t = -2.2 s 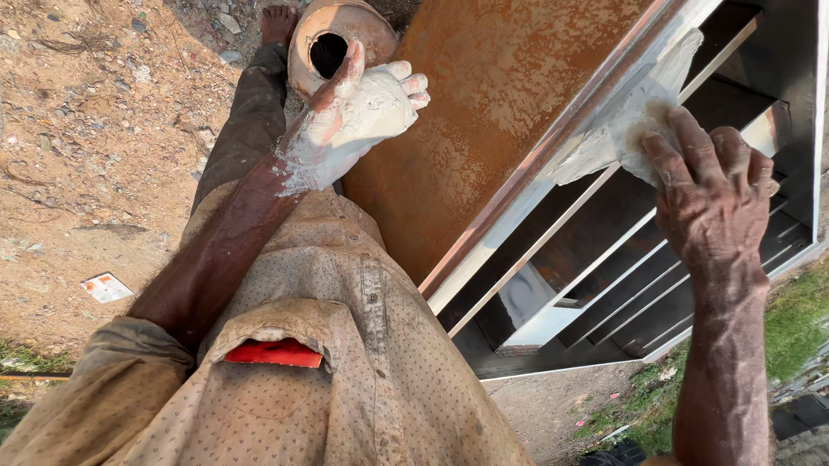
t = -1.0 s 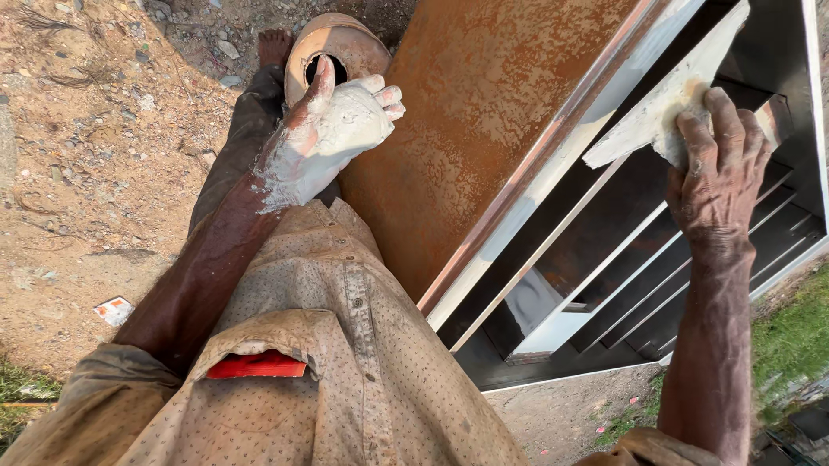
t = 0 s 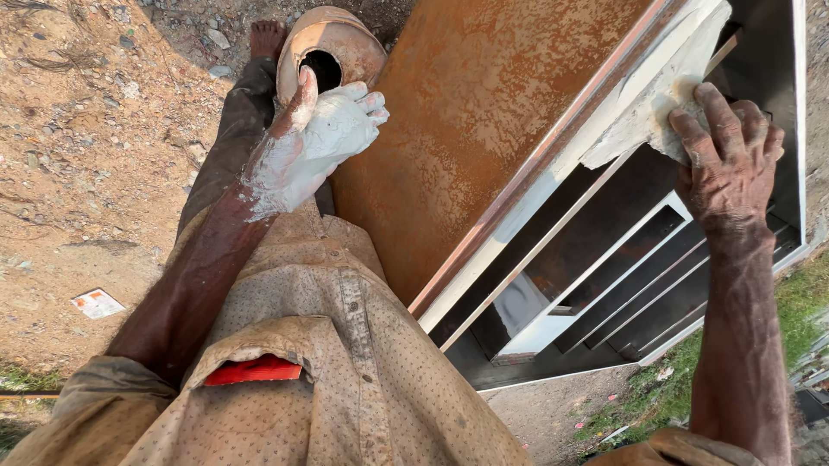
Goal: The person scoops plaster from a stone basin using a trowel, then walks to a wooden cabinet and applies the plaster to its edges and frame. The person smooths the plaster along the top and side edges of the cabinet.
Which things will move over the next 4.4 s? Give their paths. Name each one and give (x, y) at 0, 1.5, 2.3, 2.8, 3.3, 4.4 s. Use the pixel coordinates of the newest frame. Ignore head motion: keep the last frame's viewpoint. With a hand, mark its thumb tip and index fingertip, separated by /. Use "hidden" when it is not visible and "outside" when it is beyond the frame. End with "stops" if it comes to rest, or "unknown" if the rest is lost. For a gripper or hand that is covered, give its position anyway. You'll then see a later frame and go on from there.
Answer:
wide metal putty scraper: (661, 101) (712, 115) (677, 76) (690, 59) (714, 50) (771, 33)
lump of pale grey plaster: (337, 128) (342, 112) (322, 123) (338, 121) (342, 110) (334, 107)
left hand: (300, 75)/(364, 91) (306, 53)/(375, 79) (283, 75)/(346, 90) (303, 69)/(362, 87) (302, 55)/(367, 76) (294, 51)/(361, 72)
right hand: (683, 150)/(675, 123) (746, 181)/(740, 149) (688, 110)/(699, 84) (715, 107)/(713, 81) (773, 100)/(758, 72) (793, 84)/(805, 48)

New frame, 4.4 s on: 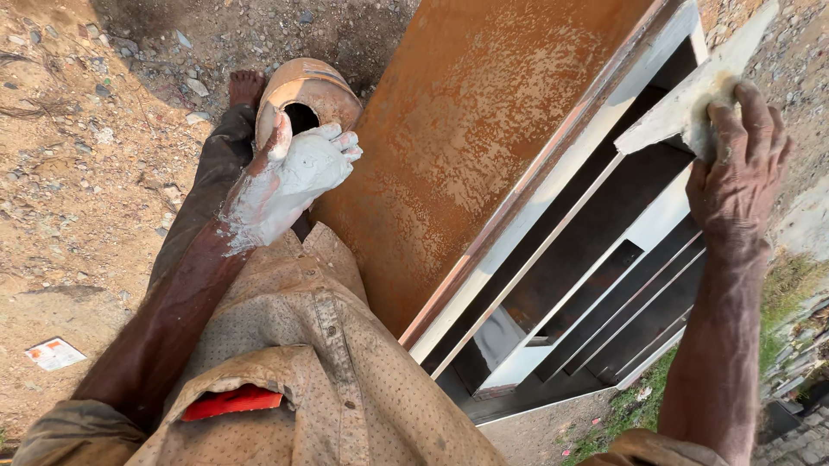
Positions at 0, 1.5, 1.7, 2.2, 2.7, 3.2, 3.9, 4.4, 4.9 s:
wide metal putty scraper: (696, 98) (694, 69) (686, 69) (700, 106) (677, 83) (673, 80) (679, 84) (670, 86) (670, 235)
lump of pale grey plaster: (312, 164) (311, 159) (308, 155) (314, 156) (312, 149) (315, 148) (310, 144) (307, 144) (404, 120)
left hand: (274, 118)/(338, 130) (272, 113)/(335, 127) (265, 110)/(330, 123) (272, 110)/(337, 124) (267, 102)/(337, 116) (270, 102)/(336, 115) (267, 96)/(336, 112) (262, 97)/(331, 112) (372, 49)/(452, 87)
right hand: (718, 141)/(723, 112) (744, 120)/(741, 91) (742, 115)/(733, 93) (742, 143)/(740, 120) (725, 139)/(721, 102) (727, 125)/(718, 105) (719, 138)/(720, 104) (724, 134)/(715, 110) (659, 289)/(648, 239)

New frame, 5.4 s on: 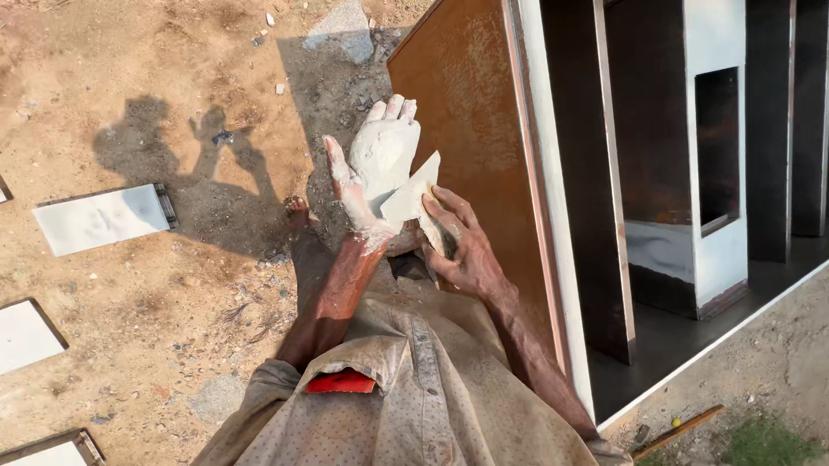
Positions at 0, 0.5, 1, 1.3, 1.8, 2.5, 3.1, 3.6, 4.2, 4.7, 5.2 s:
wide metal putty scraper: (414, 201) (453, 175) (476, 193) (430, 155) outside outside (513, 169) (527, 265) (467, 134) outside outside
lump of pale grey plaster: (382, 153) (232, 81) outside outside outside outside outside outside outside outside outside
left hand: (332, 130)/(391, 104) (164, 25)/(252, 17) outside outside outside outside outside outside outside outside outside
right hand: (430, 247)/(427, 198) (436, 203)/(450, 178) (439, 197)/(479, 202) (388, 145)/(433, 163) outside outside (479, 138)/(502, 173) (489, 227)/(507, 259) (450, 170)/(446, 160) outside (511, 9)/outside

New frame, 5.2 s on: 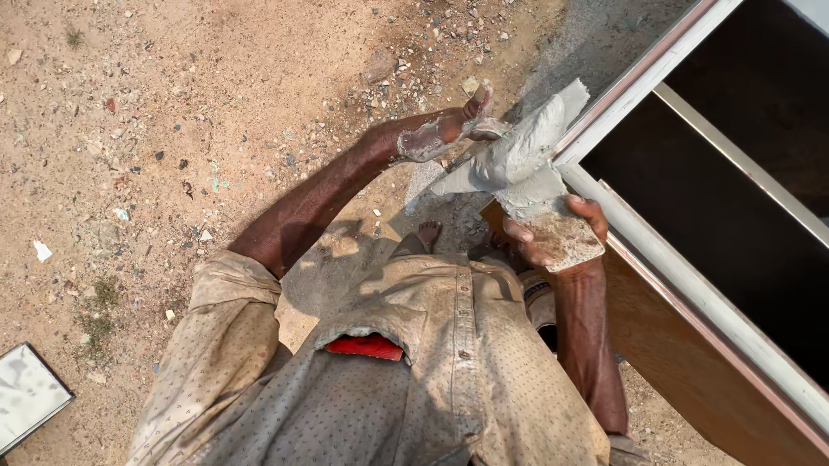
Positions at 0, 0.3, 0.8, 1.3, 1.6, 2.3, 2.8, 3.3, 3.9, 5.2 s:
wide metal putty scraper: (528, 184) (474, 211) (488, 227) (417, 192) (471, 185) (506, 177) (610, 168) (641, 186) (635, 204) (613, 198)
lump of pale grey plaster: (518, 153) (462, 181) (477, 197) (417, 191) (371, 163) (459, 150) (435, 162) (452, 199) (452, 195) (440, 196)
left hand: (416, 53)/(491, 62) (431, 80)/(505, 78) (359, 110)/(448, 115) (372, 171)/(430, 147) (318, 161)/(368, 117) (439, 114)/(465, 107) (406, 135)/(442, 125) (421, 167)/(459, 165) (425, 167)/(458, 163) (412, 179)/(435, 167)
right hand: (577, 200)/(521, 180) (541, 206)/(478, 206) (552, 222)/(480, 219) (438, 261)/(425, 198) (493, 245)/(481, 183) (521, 227)/(517, 172) (614, 229)/(607, 176) (684, 252)/(655, 195) (691, 266)/(649, 211) (681, 242)/(630, 199)

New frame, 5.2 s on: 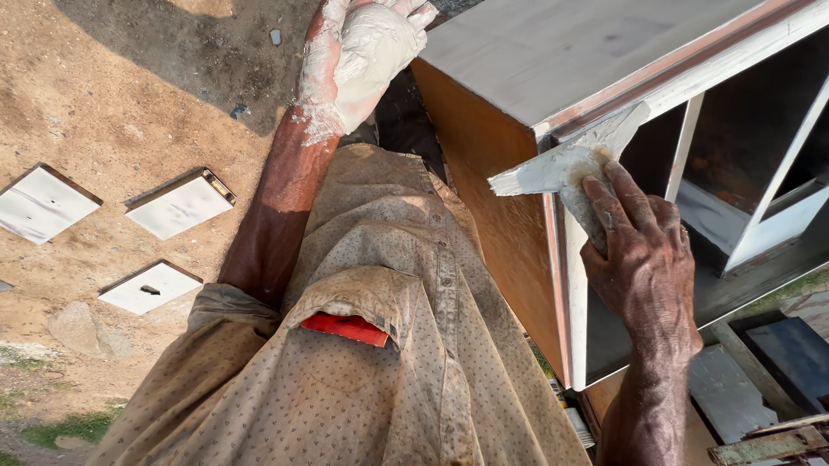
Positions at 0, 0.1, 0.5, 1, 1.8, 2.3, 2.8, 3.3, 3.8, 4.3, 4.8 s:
wide metal putty scraper: (574, 166) (574, 163) (572, 173) (626, 153) (620, 141) (620, 153) (615, 151) (604, 169) (616, 220) (669, 140) (687, 133)
lump of pale grey plaster: (374, 48) (369, 47) (363, 37) (385, 48) (380, 39) (372, 35) (355, 34) (362, 27) (351, 16) (340, 17) (377, 19)
right hand: (597, 243)/(590, 184) (600, 244)/(592, 180) (597, 258)/(591, 200) (617, 225)/(637, 172) (625, 228)/(634, 165) (657, 239)/(643, 169) (651, 236)/(640, 173) (635, 257)/(631, 190) (648, 281)/(648, 224) (658, 219)/(679, 162) (666, 214)/(691, 159)

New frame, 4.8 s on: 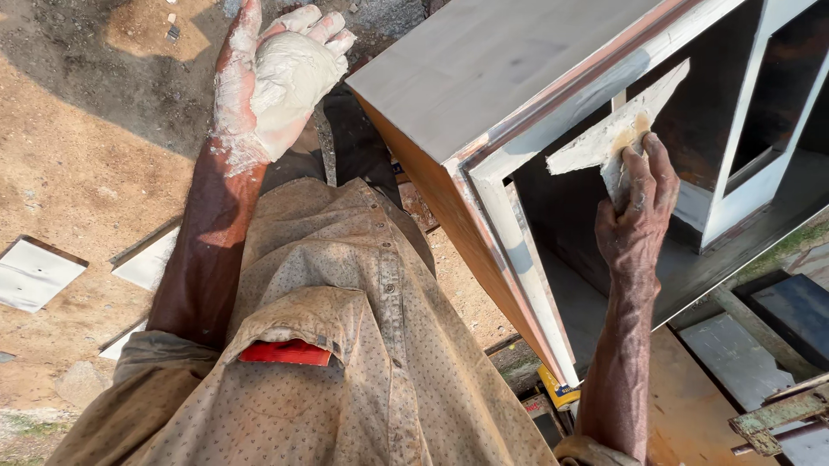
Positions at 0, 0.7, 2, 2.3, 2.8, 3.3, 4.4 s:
wide metal putty scraper: (619, 132) (612, 128) (567, 155) (569, 164) (715, 151) (683, 121) (524, 187)
lump of pale grey plaster: (294, 75) (301, 73) (273, 71) (261, 72) (282, 66) (274, 64) (483, 71)
left hand: (241, 10)/(315, 7) (246, 15)/(314, 10) (212, 19)/outside (200, 23)/(255, 8) outside outside outside
right hand: (615, 210)/(625, 158) (652, 211)/(636, 148) (609, 233)/(590, 170) (614, 248)/(594, 188) (685, 195)/(726, 154) (675, 151)/(680, 120) (490, 243)/(544, 201)

